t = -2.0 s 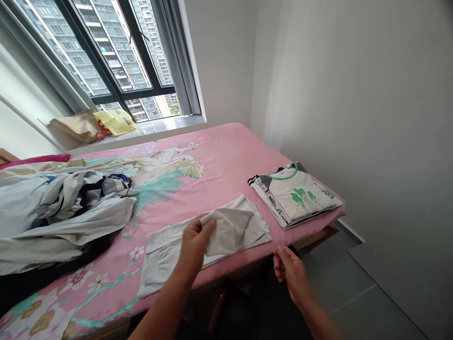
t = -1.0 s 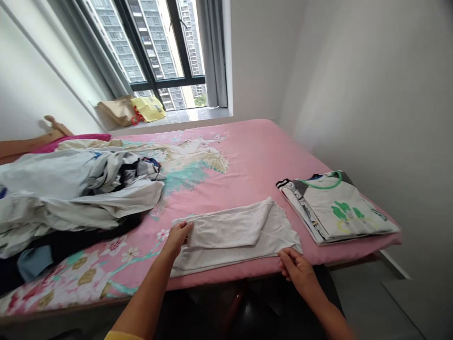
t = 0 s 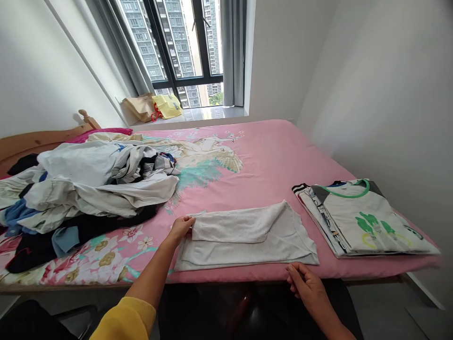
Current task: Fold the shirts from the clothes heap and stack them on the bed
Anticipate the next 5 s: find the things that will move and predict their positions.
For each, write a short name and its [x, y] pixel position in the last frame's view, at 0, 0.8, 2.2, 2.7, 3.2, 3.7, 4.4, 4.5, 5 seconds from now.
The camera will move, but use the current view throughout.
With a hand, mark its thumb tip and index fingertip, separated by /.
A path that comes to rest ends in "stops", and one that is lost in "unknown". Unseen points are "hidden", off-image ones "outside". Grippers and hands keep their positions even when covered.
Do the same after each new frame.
light grey long-sleeved shirt: [244, 238] [239, 238] [239, 232] [237, 236] stops
left hand: [199, 218]/[197, 221] [197, 219]/[193, 224] [240, 241]/[240, 234] [269, 239]/[270, 241] [263, 234]/[265, 235] [268, 247]/[265, 227] [266, 234]/[267, 219] [263, 234]/[267, 219] [261, 226]/[263, 216]
right hand: [287, 265]/[286, 272] [278, 259]/[278, 264] [274, 239]/[271, 239] [270, 207]/[273, 221] [272, 209]/[272, 217] [285, 203]/[282, 197] [281, 215]/[271, 208] [279, 221]/[268, 212] [268, 220]/[262, 211]

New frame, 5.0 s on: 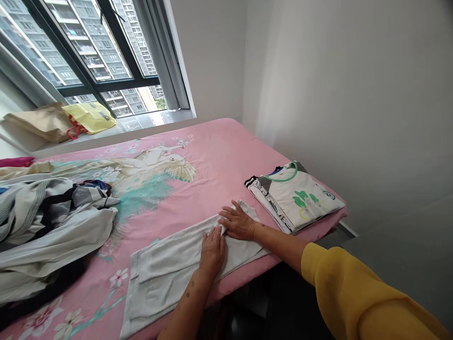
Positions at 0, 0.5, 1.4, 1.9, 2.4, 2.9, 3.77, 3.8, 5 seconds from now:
left hand: [221, 239]/[222, 228] [218, 242]/[223, 232] [217, 248]/[215, 232] [218, 247]/[215, 231] [218, 247]/[215, 231] [217, 247]/[215, 231] [218, 247]/[215, 231] [218, 247]/[215, 231] [197, 252]/[193, 237]
right hand: [227, 230]/[218, 223] [242, 210]/[234, 206] [244, 206]/[237, 201] [242, 213]/[240, 212] [244, 205]/[242, 207] [241, 211]/[239, 211] [239, 203]/[237, 207] [239, 204]/[238, 208] [224, 227]/[220, 220]

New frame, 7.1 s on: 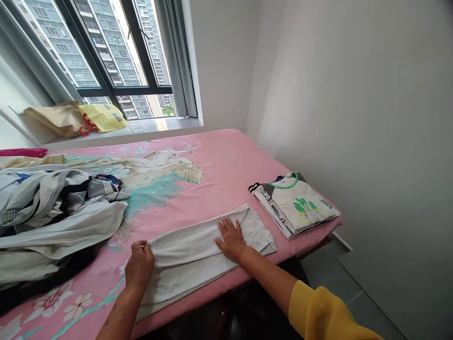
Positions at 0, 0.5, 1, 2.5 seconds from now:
left hand: [149, 243]/[146, 241] [172, 248]/[173, 239] [219, 246]/[219, 233] [172, 255]/[170, 240]
right hand: [216, 238]/[217, 222] [214, 238]/[217, 223] [239, 221]/[238, 212] [264, 289]/[257, 282]

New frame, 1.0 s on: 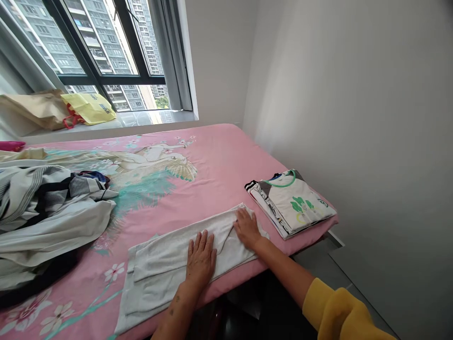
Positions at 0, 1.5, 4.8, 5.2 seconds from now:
light grey long-sleeved shirt: [194, 260] [199, 253] [203, 254] [216, 247]
left hand: [212, 249]/[213, 235] [161, 260]/[159, 244] [136, 269]/[136, 275] [177, 244]/[170, 241]
right hand: [233, 222]/[233, 212] [259, 294]/[252, 286] [251, 297]/[245, 296] [253, 292]/[247, 291]

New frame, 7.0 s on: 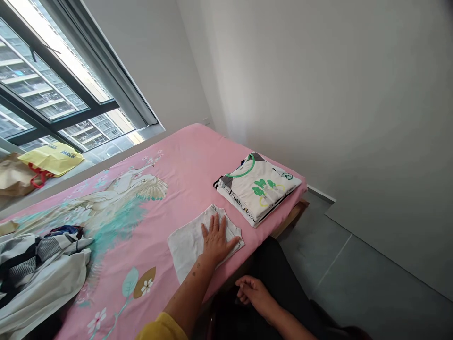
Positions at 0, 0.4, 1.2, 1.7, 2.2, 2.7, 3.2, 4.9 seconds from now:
light grey long-sleeved shirt: [205, 244] [206, 244] [207, 247] [207, 247] [207, 247] [207, 247] [207, 247] [188, 256]
left hand: [236, 236]/[224, 216] [228, 227]/[215, 212] [219, 272]/[225, 247] [208, 270]/[211, 251] [196, 252]/[195, 237] [205, 251]/[189, 234] [201, 293]/[193, 258] [179, 302]/[179, 285]
right hand: [237, 283]/[236, 286] [238, 286]/[237, 288] [240, 281]/[240, 284] [246, 284]/[243, 282] [205, 238]/[200, 227] [209, 239]/[203, 227] unknown

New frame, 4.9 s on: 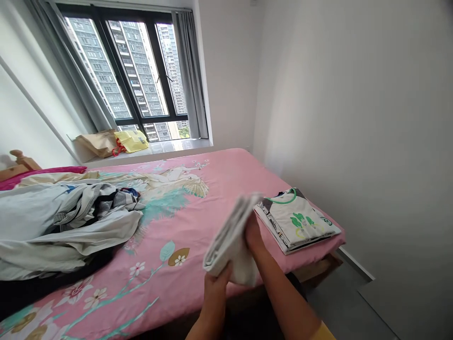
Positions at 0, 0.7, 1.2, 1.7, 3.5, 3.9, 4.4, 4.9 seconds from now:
light grey long-sleeved shirt: [234, 241] [222, 256] stops
left hand: [233, 264]/[230, 254] [204, 278]/[204, 278] [199, 247]/[197, 255] [200, 246]/[195, 257] [198, 239]/[194, 246] [197, 238]/[192, 247] [197, 241]/[193, 251] [198, 248]/[193, 258]

